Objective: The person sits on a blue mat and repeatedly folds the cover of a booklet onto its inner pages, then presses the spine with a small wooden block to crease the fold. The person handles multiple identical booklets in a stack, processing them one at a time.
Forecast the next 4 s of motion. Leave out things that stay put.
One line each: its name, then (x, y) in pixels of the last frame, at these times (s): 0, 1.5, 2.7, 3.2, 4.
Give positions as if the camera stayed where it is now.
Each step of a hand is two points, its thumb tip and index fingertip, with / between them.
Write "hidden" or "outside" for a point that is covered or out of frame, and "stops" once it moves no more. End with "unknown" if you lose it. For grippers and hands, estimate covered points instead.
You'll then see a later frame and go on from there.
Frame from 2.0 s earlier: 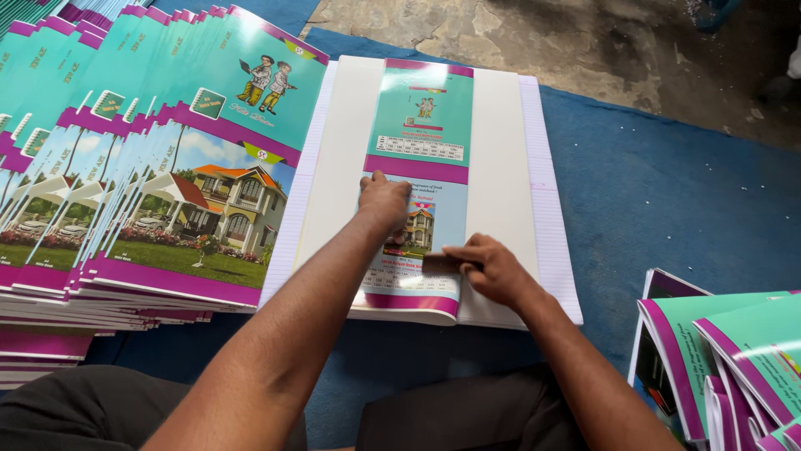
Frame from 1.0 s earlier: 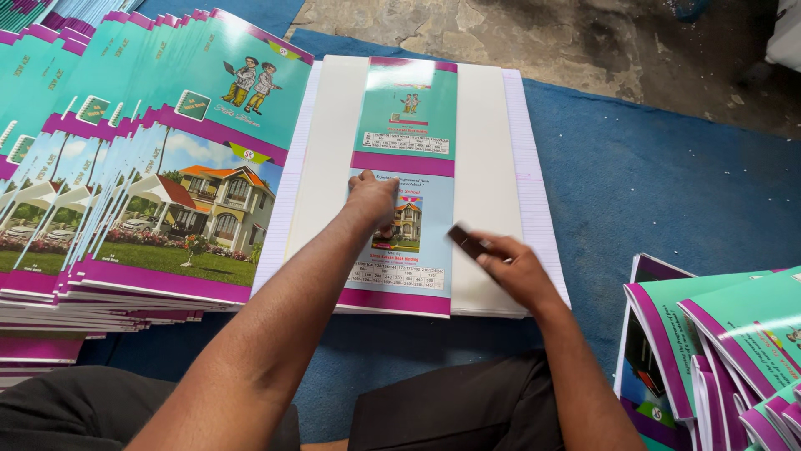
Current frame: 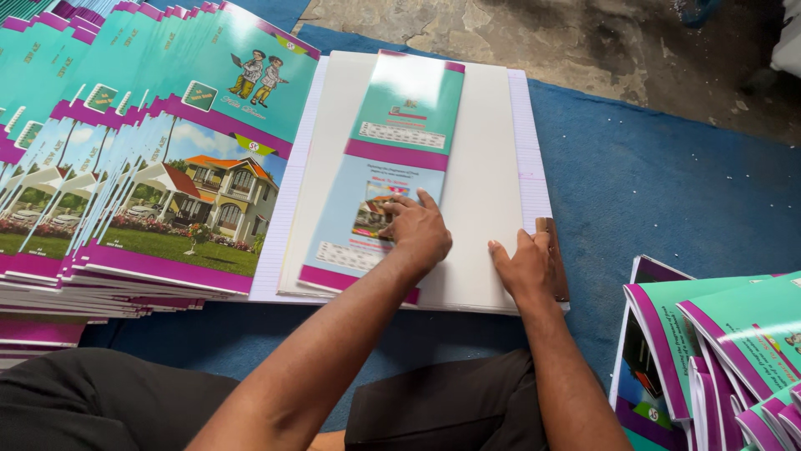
small wooden block: (552, 254) (493, 247) stops
teal and purple booklet: (390, 173) (219, 145) (205, 141) stops
teal and purple booklet: (473, 185) (406, 179) (415, 174) (413, 175) (402, 148)
left hand: (440, 231)/(417, 188) (156, 163)/(148, 132) (315, 209)/(310, 191) (338, 215)/(331, 207) (356, 190)/(359, 198)
right hand: (491, 244)/(523, 231) (497, 243)/(538, 226) (538, 210)/(530, 199) (493, 197)/(500, 172) (367, 217)/(366, 191)

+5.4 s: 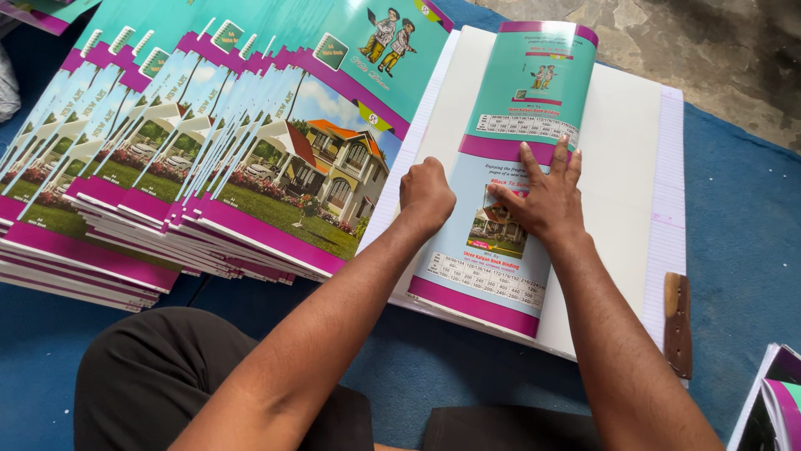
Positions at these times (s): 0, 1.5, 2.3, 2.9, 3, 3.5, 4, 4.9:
small wooden block: (677, 324) (677, 324) (677, 324) (732, 341) (741, 317) (610, 240) (598, 155) (598, 55)
left hand: (437, 189)/(436, 182) (473, 230)/(492, 181) (476, 228)/(490, 176) (485, 232)/(509, 192) (484, 233)/(509, 192) (493, 245)/(500, 190) (486, 248)/(506, 171) (484, 246)/(503, 172)
right hand: (490, 191)/(525, 147) (494, 193)/(519, 155) (636, 261)/(666, 235) (663, 313)/(682, 307) (675, 301)/(687, 290) (563, 247)/(553, 214) (566, 183)/(561, 154) (586, 99)/(591, 74)

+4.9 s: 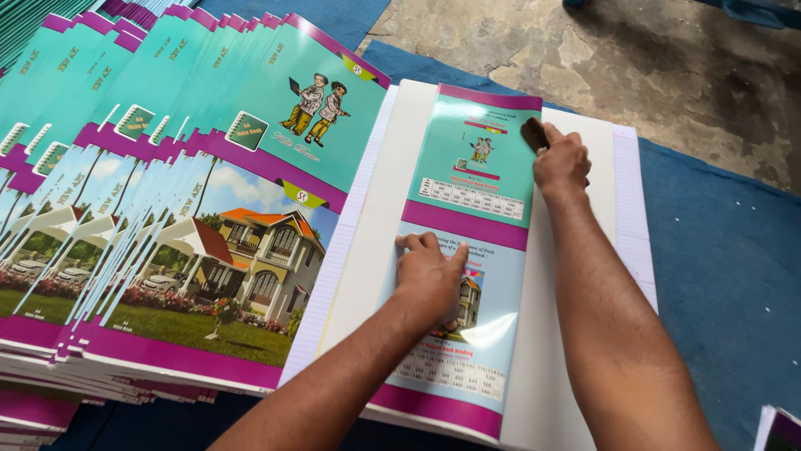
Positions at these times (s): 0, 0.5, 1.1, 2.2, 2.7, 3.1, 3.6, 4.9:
small wooden block: (537, 138) (545, 106) (529, 147) (506, 329) (506, 436) (510, 446) (662, 380) (674, 417)
teal and purple booklet: (466, 244) (463, 235) (463, 243) (465, 249) (468, 253) (469, 254) (473, 258) (394, 232)
left hand: (448, 331)/(462, 241) (444, 311)/(458, 240) (447, 325)/(462, 240) (454, 324)/(465, 242) (456, 325)/(465, 248) (458, 309)/(461, 269) (530, 350)/(494, 290) (383, 248)/(369, 240)
right hand: (544, 149)/(546, 122) (551, 122)/(551, 100) (538, 163)/(535, 135) (516, 326)/(497, 298) (521, 418)/(490, 388) (531, 429)/(497, 402) (643, 373)/(664, 346) (577, 370)/(621, 366)

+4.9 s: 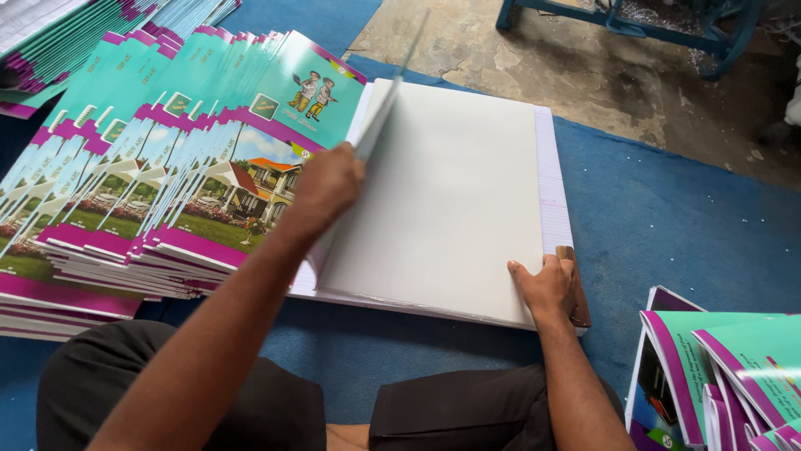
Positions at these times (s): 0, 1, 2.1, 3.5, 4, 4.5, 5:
teal and purple booklet: (363, 150) (277, 153) (274, 144) stops
teal and purple booklet: (444, 200) (444, 192) (464, 194) (464, 168) (451, 171) (446, 182) (441, 182)
left hand: (355, 161)/(346, 162) (240, 184)/(227, 152) (367, 231)/(360, 214) (431, 201)/(425, 208) (413, 206)/(405, 212) (397, 210)/(389, 205) (384, 205)/(385, 201)
right hand: (510, 266)/(544, 264) (544, 251)/(551, 237) (576, 231)/(562, 222) (434, 245)/(441, 218) (459, 184)/(485, 149) (443, 193)/(470, 157) (435, 196)/(462, 161)

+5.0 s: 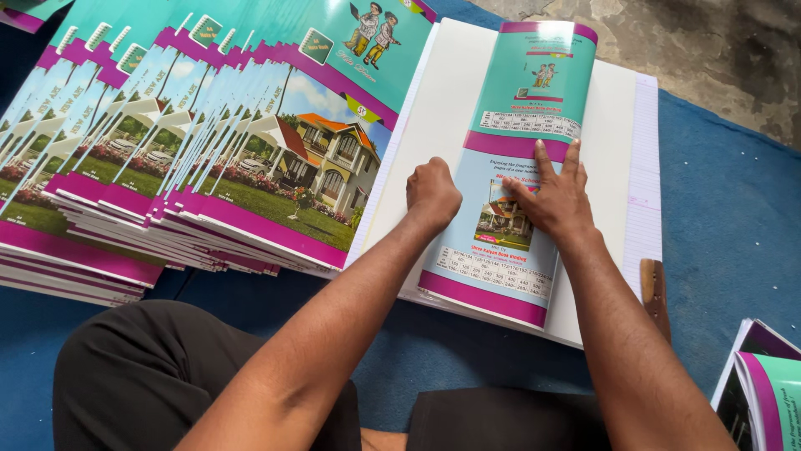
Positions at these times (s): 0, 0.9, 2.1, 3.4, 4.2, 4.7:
small wooden block: (655, 298) (655, 298) (655, 298) (582, 222) (576, 116) (589, 59)
left hand: (441, 188)/(442, 182) (485, 218)/(483, 191) (480, 216)/(487, 182) (483, 214)/(488, 180) (495, 202)/(507, 177) (489, 202)/(504, 171)
right hand: (503, 184)/(538, 145) (500, 187)/(530, 153) (609, 244)/(660, 217) (564, 234)/(558, 211) (571, 143)/(571, 125) (584, 92)/(589, 75)

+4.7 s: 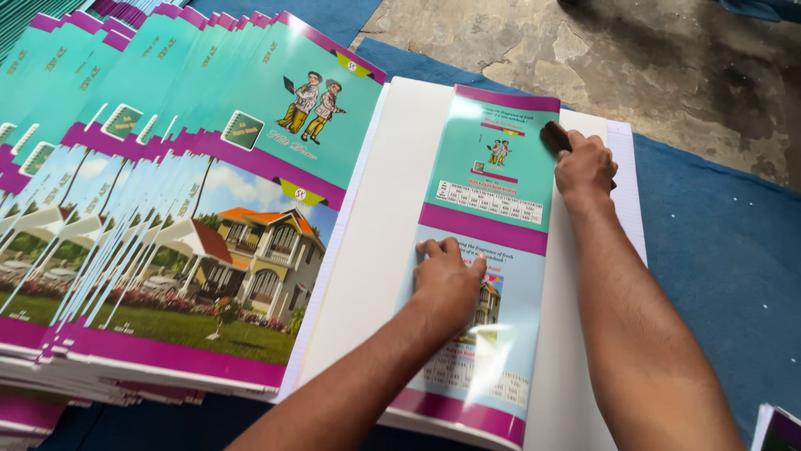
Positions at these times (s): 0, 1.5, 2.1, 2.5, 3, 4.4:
small wooden block: (559, 142) (544, 204) (522, 299) (522, 356) (521, 414) (652, 384)
teal and purple booklet: (482, 248) (486, 245) (486, 247) (488, 249) (486, 251) (494, 267)
left hand: (467, 293)/(481, 254) (472, 287)/(488, 262) (478, 282)/(486, 264) (473, 284)/(488, 263) (458, 291)/(487, 263) (552, 372)/(518, 294)
right hand: (563, 152)/(565, 134) (548, 213)/(544, 190) (533, 309)/(527, 278) (536, 364)/(521, 334) (543, 419)/(518, 390) (650, 410)/(667, 385)

